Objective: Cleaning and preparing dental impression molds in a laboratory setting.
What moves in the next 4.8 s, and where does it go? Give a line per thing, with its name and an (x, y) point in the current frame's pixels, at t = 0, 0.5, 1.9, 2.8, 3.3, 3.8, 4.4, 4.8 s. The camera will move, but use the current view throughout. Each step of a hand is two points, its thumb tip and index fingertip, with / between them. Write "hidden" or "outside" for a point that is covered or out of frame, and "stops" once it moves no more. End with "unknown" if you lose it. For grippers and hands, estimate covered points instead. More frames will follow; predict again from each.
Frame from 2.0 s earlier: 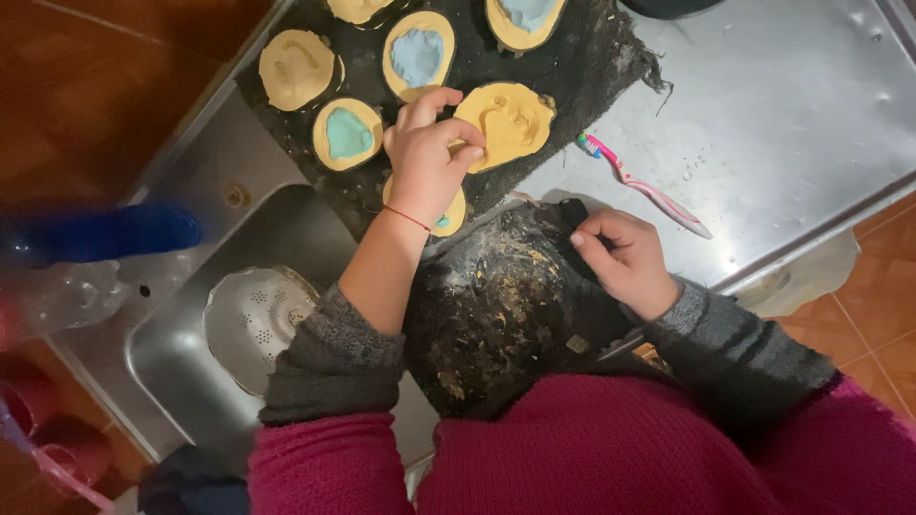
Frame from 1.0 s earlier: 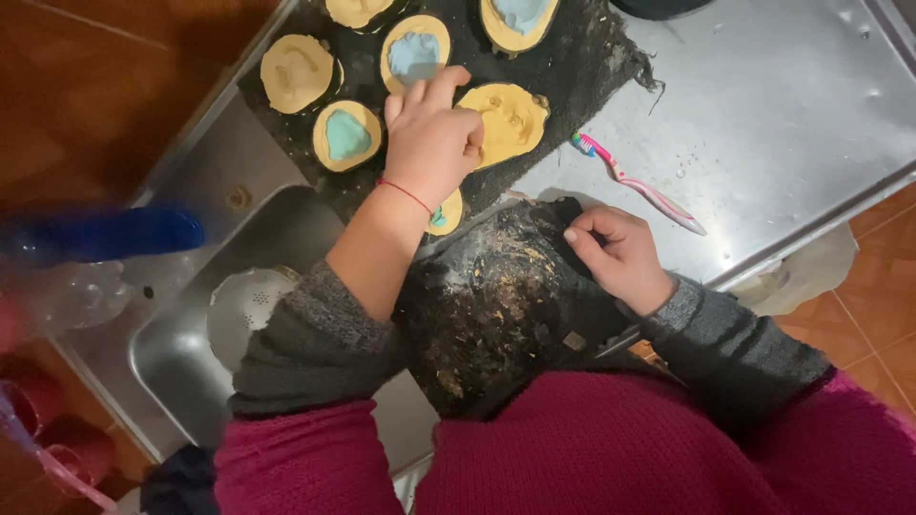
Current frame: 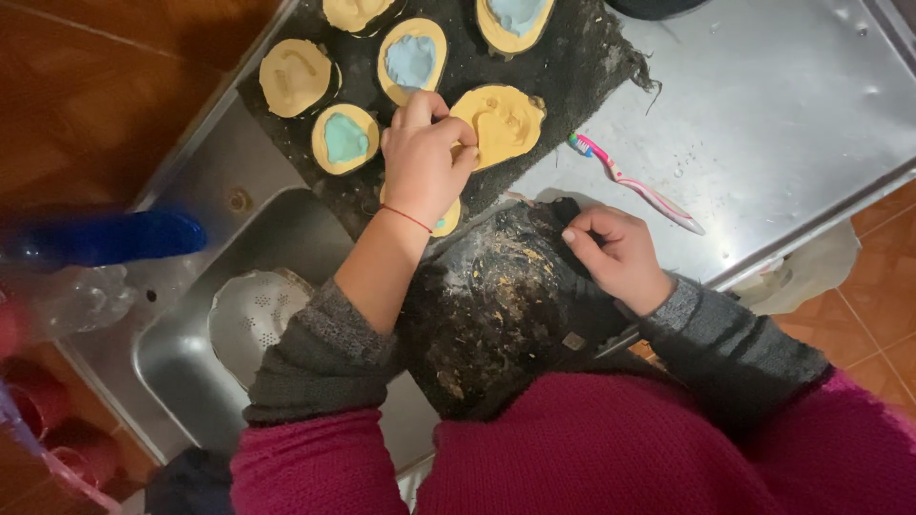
metal colander: (261, 323) (261, 323) (261, 323) (261, 323) (261, 323) (261, 323) (261, 323) (293, 347)
right hand: (568, 236)/(574, 235) (568, 244)/(570, 246) (574, 259)/(577, 256) (595, 230)/(602, 231) (589, 222)/(596, 226) (610, 219)/(620, 217) (359, 366)/(364, 357) (375, 326)/(351, 314)

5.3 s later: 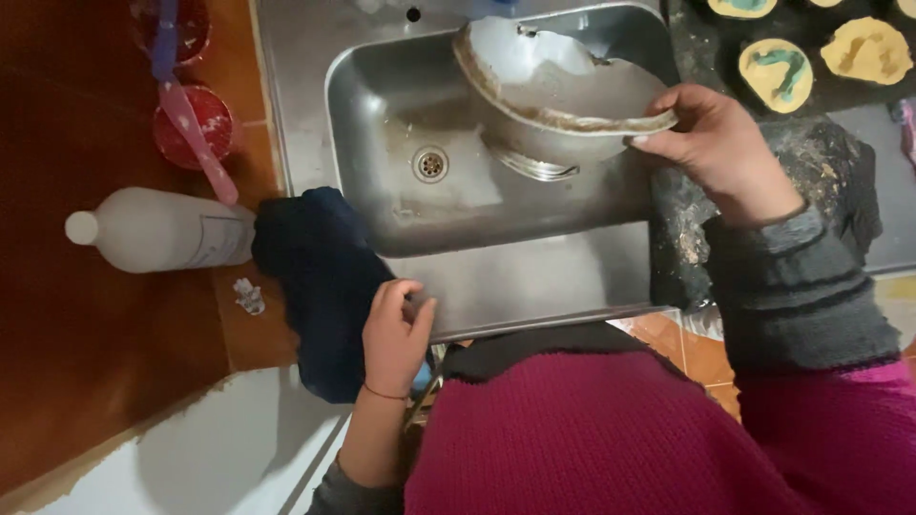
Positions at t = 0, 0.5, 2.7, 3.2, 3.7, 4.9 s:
metal colander: (558, 100) (573, 83) hidden hidden outside (740, 359)
left hand: (432, 304)/(417, 291) (448, 306)/(435, 294) outside outside outside outside
right hand: (642, 141)/(650, 116) (670, 112)/(677, 94) unknown

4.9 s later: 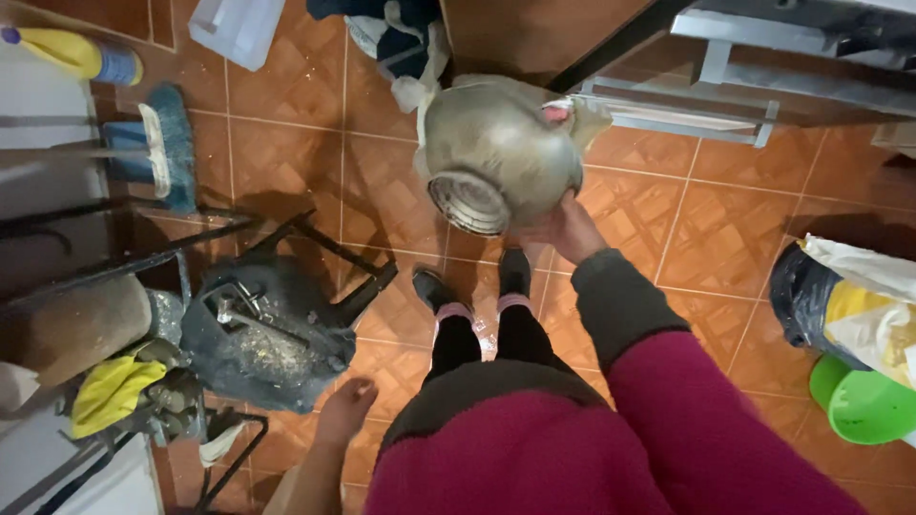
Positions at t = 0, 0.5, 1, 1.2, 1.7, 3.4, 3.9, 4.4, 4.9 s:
metal colander: (498, 154) (471, 171) (466, 145) (479, 124) (482, 129) (413, 143) outside hidden hidden
left hand: (375, 388)/(367, 384) (400, 274)/(399, 266) (400, 210)/(401, 206) (428, 211)/(417, 206) (441, 199)/(440, 202) (376, 232)/(382, 218) (422, 323)/(423, 310) (433, 361)/(427, 357) (383, 287)/(382, 286)
right hand: (573, 187)/(527, 189) (526, 233)/(537, 209) (565, 202)/(554, 144) (596, 115)/(630, 55) (569, 105)/(587, 52) (519, 190)/(499, 130) outside unknown

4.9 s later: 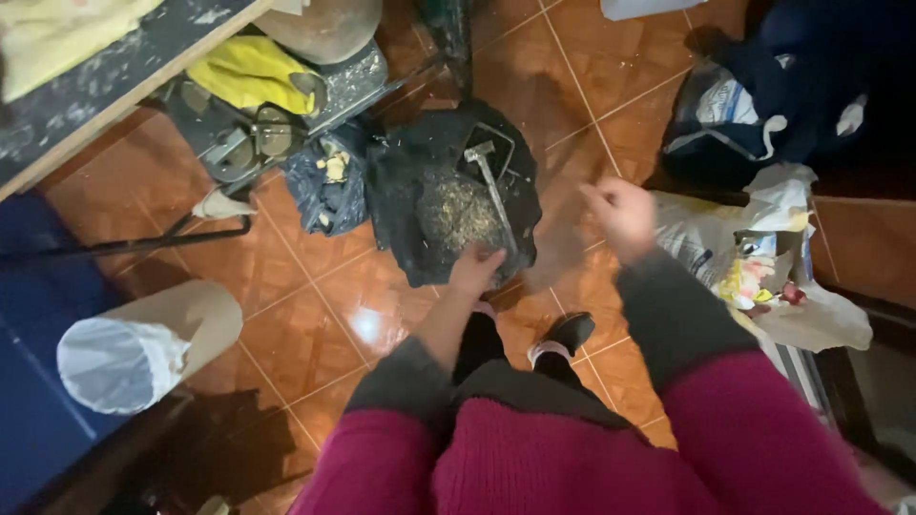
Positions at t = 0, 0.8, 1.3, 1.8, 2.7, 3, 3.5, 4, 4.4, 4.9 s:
small metal hammer: (492, 193) (234, 332) (157, 416) (145, 377) (470, 205) (436, 187) (457, 245) (745, 344) (728, 318) (792, 299)
metal frame clamp: (490, 150) (382, 188) hidden hidden hidden hidden hidden hidden hidden hidden
dusty black cloth stool cover: (455, 196) (455, 196) (455, 196) (455, 196) (406, 204) (394, 197) (390, 258) (590, 320) (618, 294) (640, 298)
left hand: (503, 254)/(488, 249) (362, 376)/(354, 352) (313, 438)/(304, 425) (306, 408)/(295, 394) (335, 246)/(306, 238) (348, 232)/(322, 220) (331, 286)/(336, 273) (553, 287)/(558, 279) (655, 216)/(638, 232) (647, 204)/(632, 220)
right hand: (585, 189)/(594, 204) (483, 163)/(491, 143) outside/(37, 140) (40, 108)/(86, 138) (485, 223)/(486, 204) (453, 209)/(457, 197) (441, 282)/(445, 261) (662, 345)/(659, 323) (653, 325)/(647, 315) (700, 315)/(694, 316)

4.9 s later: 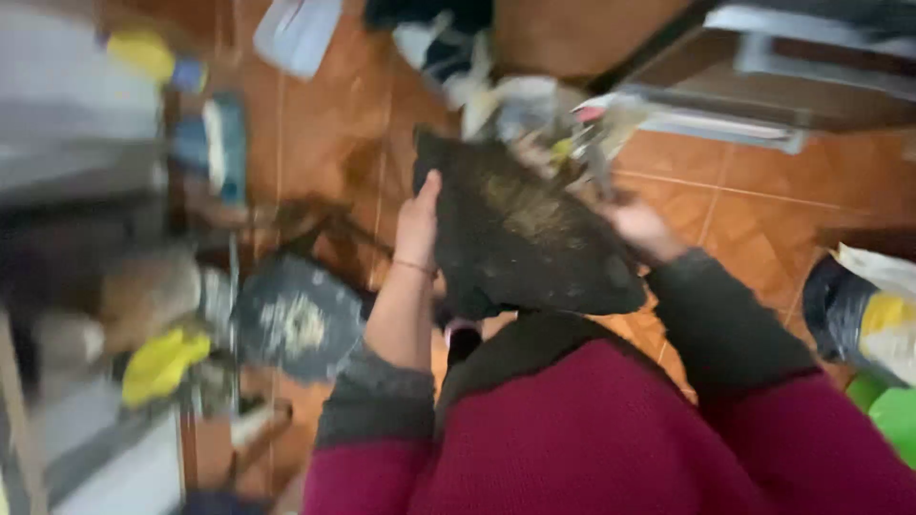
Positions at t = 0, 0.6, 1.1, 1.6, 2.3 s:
small metal hammer: (598, 164) (384, 208) (406, 214) (435, 119) (339, 154)
dusty black cloth stool cover: (522, 232) (333, 272) (335, 262) (362, 194) (318, 147)
black metal-legged stool: (298, 320) (298, 320) (298, 320) (366, 197) (321, 151)
left hand: (429, 165)/(448, 177) (329, 324)/(329, 313) (310, 328)/(316, 324) (379, 262)/(378, 261) (403, 224)/(408, 231)
right hand: (598, 199)/(598, 201) (403, 242)/(404, 228) (411, 237)/(401, 220) (436, 146)/(437, 139) (353, 163)/(355, 151)

